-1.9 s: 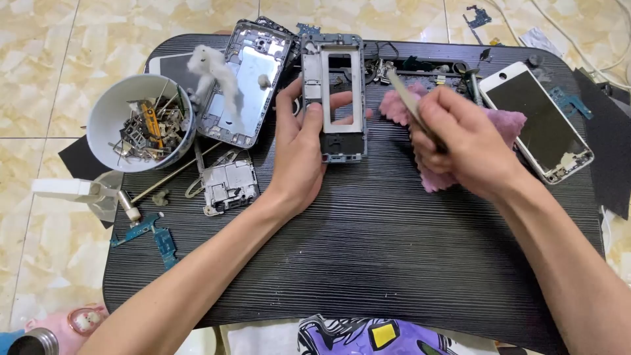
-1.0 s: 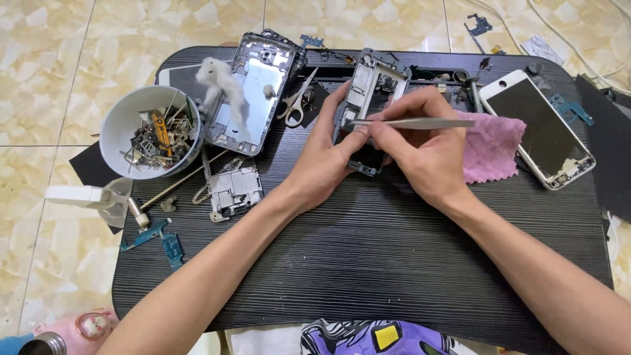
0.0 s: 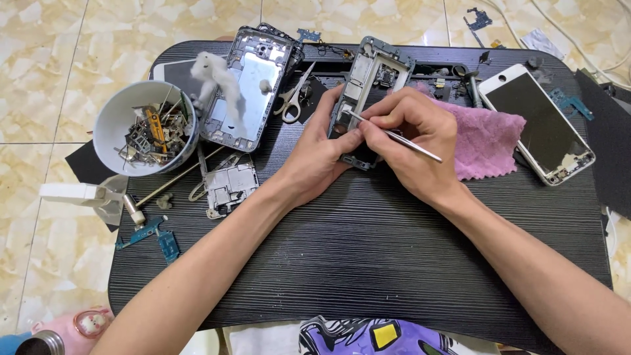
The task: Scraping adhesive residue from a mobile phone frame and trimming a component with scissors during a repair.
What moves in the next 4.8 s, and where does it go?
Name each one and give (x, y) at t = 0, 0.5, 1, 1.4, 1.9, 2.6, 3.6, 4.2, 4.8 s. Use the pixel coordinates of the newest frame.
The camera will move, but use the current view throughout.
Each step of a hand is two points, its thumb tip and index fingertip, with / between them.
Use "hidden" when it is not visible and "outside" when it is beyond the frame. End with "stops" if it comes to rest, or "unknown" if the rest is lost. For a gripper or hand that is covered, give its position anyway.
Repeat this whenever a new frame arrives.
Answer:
metal tweezers: (395, 136) (392, 138) (405, 127) (406, 128) (402, 129) (408, 125) (407, 125) (405, 124) (408, 118)
right hand: (363, 120)/(378, 133) (360, 119)/(377, 133) (371, 108)/(379, 104) (370, 115)/(376, 107) (369, 113)/(375, 109) (369, 110)/(375, 106) (367, 110)/(378, 113) (373, 106)/(381, 108) (377, 98)/(389, 99)

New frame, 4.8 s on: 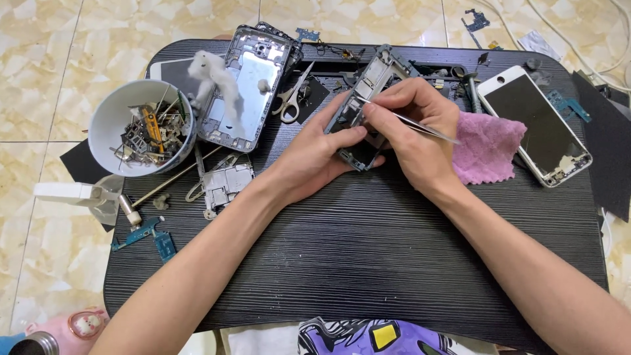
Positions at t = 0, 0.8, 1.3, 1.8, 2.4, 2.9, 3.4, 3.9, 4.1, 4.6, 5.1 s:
gray phone midframe: (373, 106) (375, 109) (376, 108) (376, 108) (377, 108) (377, 108) (376, 108) (377, 107) (373, 109) (375, 71) (366, 99)
metal tweezers: (407, 120) (400, 128) (400, 126) (402, 124) (403, 128) (402, 129) (403, 124) (406, 121) (416, 123) (432, 134) (475, 103)
left hand: (360, 133)/(362, 93) (362, 136)/(366, 90) (362, 135)/(365, 89) (363, 135)/(367, 88) (363, 137)/(367, 91) (363, 137)/(367, 90) (366, 136)/(369, 89) (367, 134)/(369, 88) (361, 137)/(365, 92) (368, 92)/(374, 58) (350, 123)/(356, 91)
right hand: (376, 100)/(389, 101) (363, 114)/(374, 118) (362, 116)/(372, 122) (363, 114)/(372, 117) (364, 113)/(374, 121) (363, 115)/(373, 120) (360, 110)/(371, 117) (365, 108)/(374, 114) (369, 111)/(377, 112) (407, 91)/(365, 100) (473, 62)/(418, 77)

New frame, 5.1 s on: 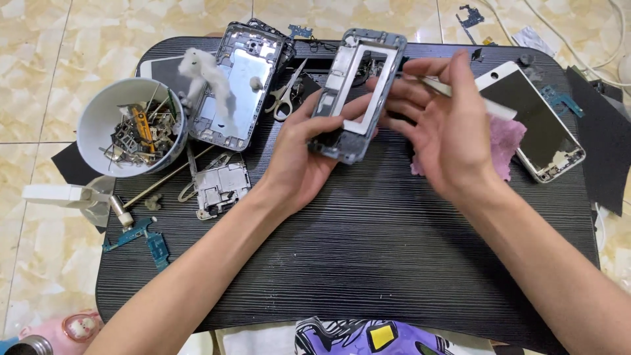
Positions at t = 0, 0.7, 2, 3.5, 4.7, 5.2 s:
gray phone midframe: (358, 95) (366, 106) (373, 103) stops
metal tweezers: (467, 98) (397, 132) (394, 127) (390, 135) (397, 127) (401, 129)
left hand: (342, 119)/(349, 87) (357, 125)/(359, 85) (349, 116)/(354, 90) (347, 116)/(354, 89) (350, 115)/(355, 88) (354, 115)/(358, 90)
right hand: (465, 55)/(410, 72) (358, 108)/(380, 101) (352, 102)/(370, 120) (348, 110)/(369, 127) (356, 102)/(373, 121) (360, 100)/(376, 120)

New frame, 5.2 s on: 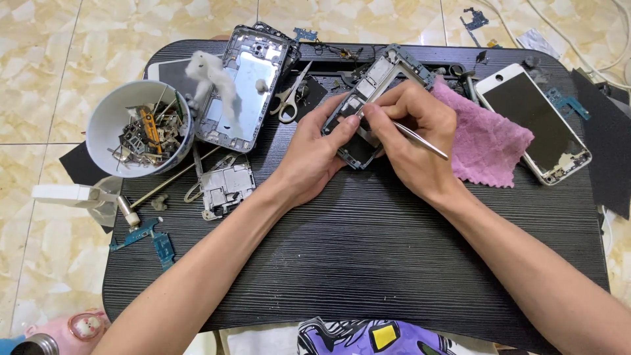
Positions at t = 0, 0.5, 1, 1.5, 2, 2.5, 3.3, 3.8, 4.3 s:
gray phone midframe: (377, 105) (383, 130) (377, 131) stops
metal tweezers: (406, 132) (421, 137) (411, 138) (387, 149) (389, 148) (387, 149) (391, 147) (389, 146) (382, 150)
left hand: (359, 117)/(363, 93) (367, 128)/(362, 104) (373, 167)/(348, 107) (372, 166)/(334, 124) (369, 166)/(335, 127) (370, 166)/(336, 127) (374, 166)/(334, 129) (371, 165)/(333, 131) (372, 165)/(333, 134)
right hand: (366, 103)/(381, 122) (384, 111)/(394, 113) (378, 121)/(386, 114) (357, 131)/(366, 133) (359, 131)/(365, 134) (357, 131)/(364, 134) (363, 128)/(369, 134) (364, 128)/(370, 131) (356, 135)/(364, 139)

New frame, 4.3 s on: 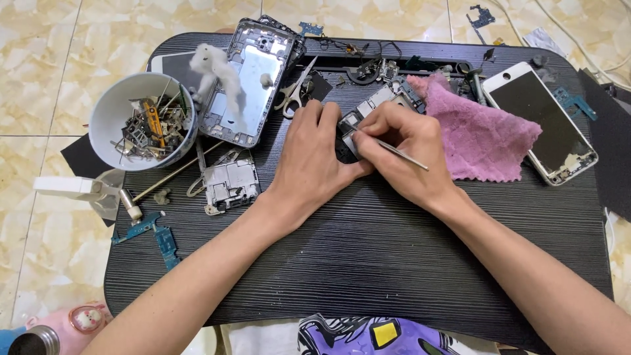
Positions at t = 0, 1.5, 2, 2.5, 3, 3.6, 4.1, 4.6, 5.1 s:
gray phone midframe: (380, 125) (380, 126) (381, 126) (382, 106) (380, 134) (378, 157) (371, 158) stops
metal tweezers: (386, 146) (386, 147) (411, 139) (472, 129) (461, 113) (440, 119) (466, 121) (456, 125) (462, 116)
pink cleaning cloth: (478, 133) (478, 133) (478, 133) (475, 129) (475, 124) (475, 123) (492, 136) (497, 136) (500, 144)
left hand: (376, 161)/(337, 129) (377, 160)/(338, 129) (376, 160)/(340, 125) (364, 127)/(349, 123) (376, 143)/(356, 140) (356, 154)/(354, 127) (355, 149)/(353, 126) (364, 140)/(350, 127) (281, 131)/(299, 100)
right hand: (360, 131)/(368, 134) (357, 133)/(365, 135) (381, 114)/(387, 114) (449, 92)/(445, 98) (455, 96)/(453, 77) (449, 113)/(435, 99) (495, 116)/(478, 96) (464, 99)/(463, 95) (341, 114)/(332, 111)

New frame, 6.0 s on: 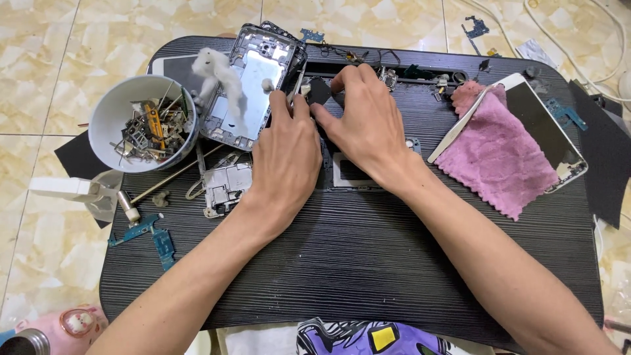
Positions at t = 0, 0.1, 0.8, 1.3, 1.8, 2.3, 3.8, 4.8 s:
small silver scissors: (297, 90) (296, 90) (293, 91) (293, 93) (292, 93) (292, 92) hidden (303, 119)
small black rectangular sheet: (318, 94) (319, 94) (321, 97) (319, 97) (334, 88) (352, 75) (292, 91) (287, 90)
left hand: (307, 123)/(299, 103) (307, 122)/(299, 104) (312, 123)/(299, 108) (313, 123)/(300, 107) (312, 123)/(299, 109) (323, 114)/(319, 118) (285, 102)/(284, 91) (285, 103)/(270, 87)
right hand: (315, 106)/(335, 89) (312, 104)/(334, 91) (319, 108)/(337, 99) (341, 90)/(341, 97) (355, 77)/(363, 66) (375, 70)/(387, 64) (303, 133)/(310, 120) (313, 128)/(319, 126)

